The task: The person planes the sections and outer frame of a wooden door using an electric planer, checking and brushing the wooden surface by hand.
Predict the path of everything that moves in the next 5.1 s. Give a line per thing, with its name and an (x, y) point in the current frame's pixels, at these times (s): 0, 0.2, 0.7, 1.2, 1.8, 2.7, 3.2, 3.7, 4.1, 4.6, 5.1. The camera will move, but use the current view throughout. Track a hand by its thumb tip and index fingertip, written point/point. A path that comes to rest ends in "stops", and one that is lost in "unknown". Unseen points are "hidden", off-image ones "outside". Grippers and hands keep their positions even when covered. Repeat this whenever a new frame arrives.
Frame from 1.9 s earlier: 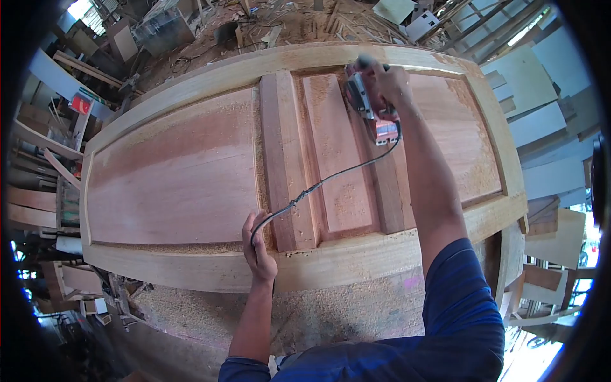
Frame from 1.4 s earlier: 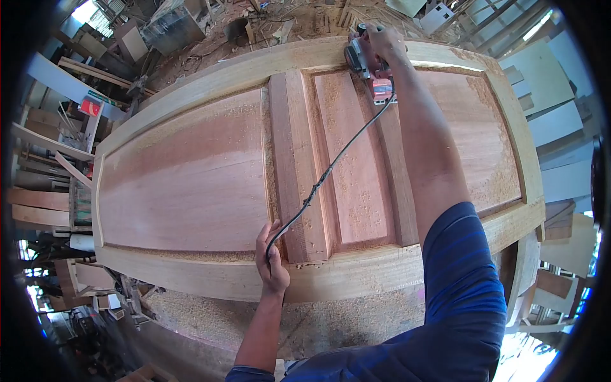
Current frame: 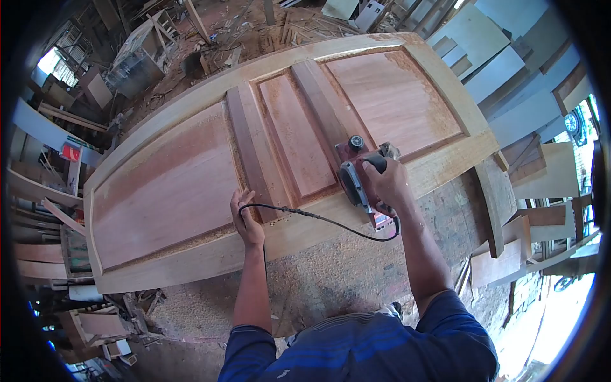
red electric planer: (365, 180) (353, 163) (323, 110) (306, 79) (297, 64) (369, 168) (345, 124) (321, 86) (311, 71) (307, 63) (354, 78)
black power cord: (304, 213) (300, 201) (299, 190) (290, 162) (279, 143) (314, 217) (306, 193) (300, 164) (293, 148) (288, 145) (299, 164)
left hand: (241, 206)/(238, 190) (243, 204)/(238, 189) (244, 203)/(241, 189) (247, 199)/(246, 188) (248, 197)/(247, 187) (242, 203)/(241, 189) (244, 203)/(250, 190) (252, 198)/(250, 187) (255, 199)/(252, 188) stops
right hand: (366, 163)/(374, 165) (353, 143)/(360, 146) (317, 85)/(327, 94) (297, 54)/(307, 66) (289, 38)/(299, 46) (375, 154)/(383, 158) (345, 101)/(348, 104) (315, 60)/(324, 70) (303, 45)/(312, 55) (299, 38)/(309, 42) (368, 69)/(372, 80)

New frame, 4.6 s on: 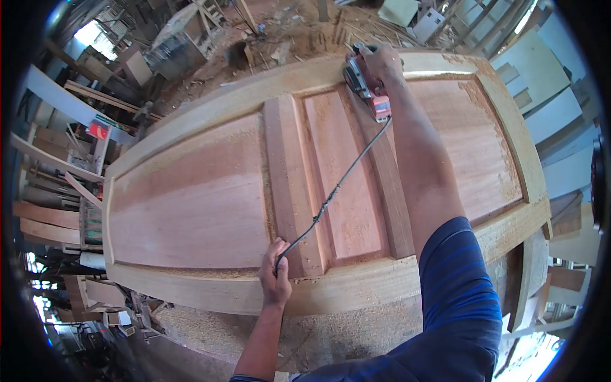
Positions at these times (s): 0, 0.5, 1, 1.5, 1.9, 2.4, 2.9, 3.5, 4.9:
red electric planer: (368, 82) (444, 146) outside outside hidden (527, 367) (567, 292) (570, 249) (542, 166)
black power cord: (331, 195) (341, 225) (348, 378) outside hidden hidden (519, 304) (524, 294) (512, 254)
left hand: (282, 258)/(281, 244) (278, 259)/(279, 246) (275, 323)/(269, 312) outside unknown
right hand: (361, 47)/(373, 55) (469, 141)/(465, 153) outside outside unknown

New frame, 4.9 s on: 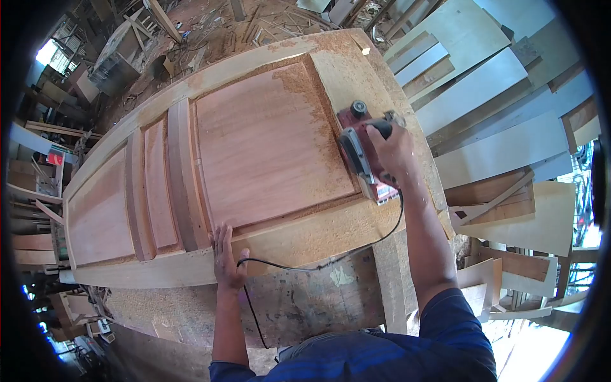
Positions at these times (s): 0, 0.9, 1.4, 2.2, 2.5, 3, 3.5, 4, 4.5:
red electric planer: (368, 151) (315, 53) (326, 63) (399, 207) (395, 194) (359, 95) (333, 45) (369, 104) (424, 203)
black power cord: (327, 265) (295, 160) (297, 167) (330, 243) (332, 249) (332, 209) (303, 148) (304, 169) (361, 213)
left hand: (244, 249)/(229, 227) (244, 247)/(232, 226) (234, 247)/(226, 227) (231, 251)/(223, 231) (234, 249)/(228, 231) (249, 232)/(249, 215) (258, 234)/(258, 219) (245, 229)/(247, 219) (295, 230)/(295, 222)
right hand: (371, 127)/(375, 130) (307, 23)/(316, 24) (317, 32)/(332, 47) (408, 198)/(414, 192) (404, 183)/(408, 178) (357, 66)/(365, 78) (325, 19)/(335, 29) (366, 75)/(377, 91) (429, 189)/(429, 187)

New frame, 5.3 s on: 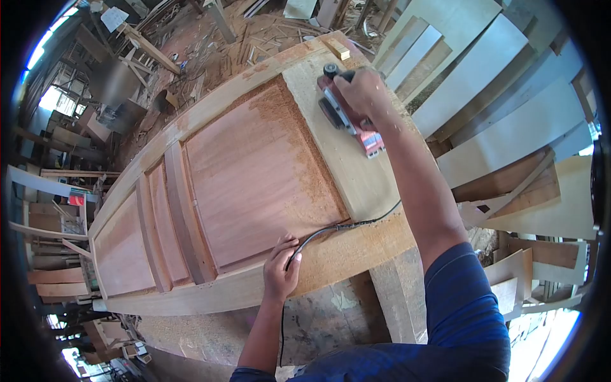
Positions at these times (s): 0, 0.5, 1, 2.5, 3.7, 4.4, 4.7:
red electric planer: (348, 109) (311, 54) (336, 90) (352, 89) (349, 90) (427, 220) (447, 254)
black power cord: (346, 225) (312, 183) (298, 186) (351, 203) (304, 185) (364, 248) (374, 278)
left hand: (296, 254)/(297, 249) (297, 252)/(297, 247) (286, 253)/(286, 246) (294, 251)/(295, 248) (270, 254)/(270, 248) (286, 259)/(285, 260) (289, 261)/(290, 257)
right hand: (337, 79)/(352, 87) (295, 31)/(308, 35) (324, 61)/(340, 71) (340, 59)/(355, 71) (337, 60)/(350, 69) (433, 200)/(437, 198) (462, 247)/(464, 237)

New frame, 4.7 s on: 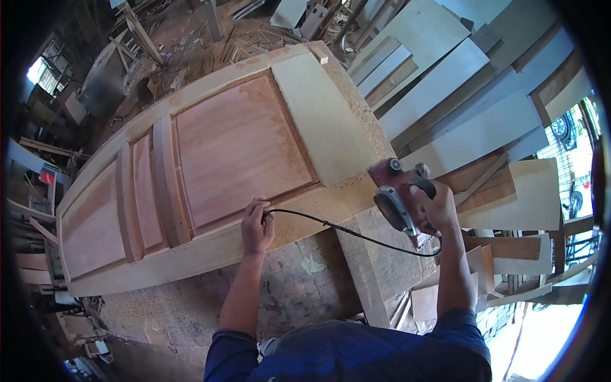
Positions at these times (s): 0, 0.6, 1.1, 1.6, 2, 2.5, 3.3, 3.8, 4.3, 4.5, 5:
red electric planer: (403, 199) (369, 160) (332, 97) (308, 64) (301, 54) (391, 121) (404, 183) (377, 180) (321, 202) (289, 216) (227, 238)
black power cord: (342, 228) (320, 190) (312, 181) (295, 144) (294, 137) (334, 200) (381, 236) (363, 234) (306, 254) (279, 263) (215, 280)
left hand: (267, 212)/(268, 208) (263, 207)/(265, 205) (262, 204)/(265, 203) (267, 205)/(266, 203) (268, 205)/(267, 205) (254, 210)/(252, 216) (319, 261)/(280, 236) (310, 263)/(268, 238) (257, 280)/(236, 267) (241, 288)/(225, 277) (201, 305)/(194, 295)
right hand: (414, 188)/(416, 187) (374, 144)/(380, 145) (328, 73)/(335, 82) (301, 38)/(308, 46) (296, 31)/(303, 32) (415, 96)/(412, 117) (420, 170)/(425, 177) (394, 170)/(398, 172) (335, 190)/(348, 190) (299, 204)/(317, 202) (229, 229)/(244, 225)

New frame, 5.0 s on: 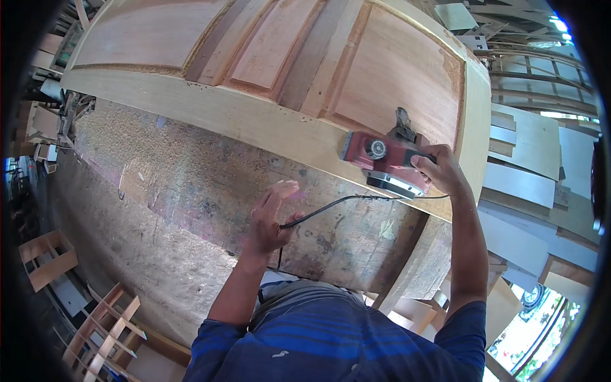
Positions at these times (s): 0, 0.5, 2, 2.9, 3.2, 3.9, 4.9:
red electric planer: (388, 160) (297, 125) (460, 187) (455, 207) (419, 186) (262, 129) (131, 93)
black power cord: (361, 197) (290, 159) (381, 236) (430, 239) (401, 231) (285, 216) (210, 183)
left hand: (305, 209)/(296, 189) (264, 200)/(269, 201) (284, 230)/(273, 228) (385, 258)/(374, 259) (356, 253)/(341, 255) (261, 245)/(243, 242) (190, 215)/(179, 216)
right hand: (413, 160)/(415, 165) (310, 114)/(324, 117) (480, 188)/(474, 192) (468, 215)/(467, 212) (436, 194)/(438, 190) (277, 134)/(291, 131) (116, 88)/(138, 84)

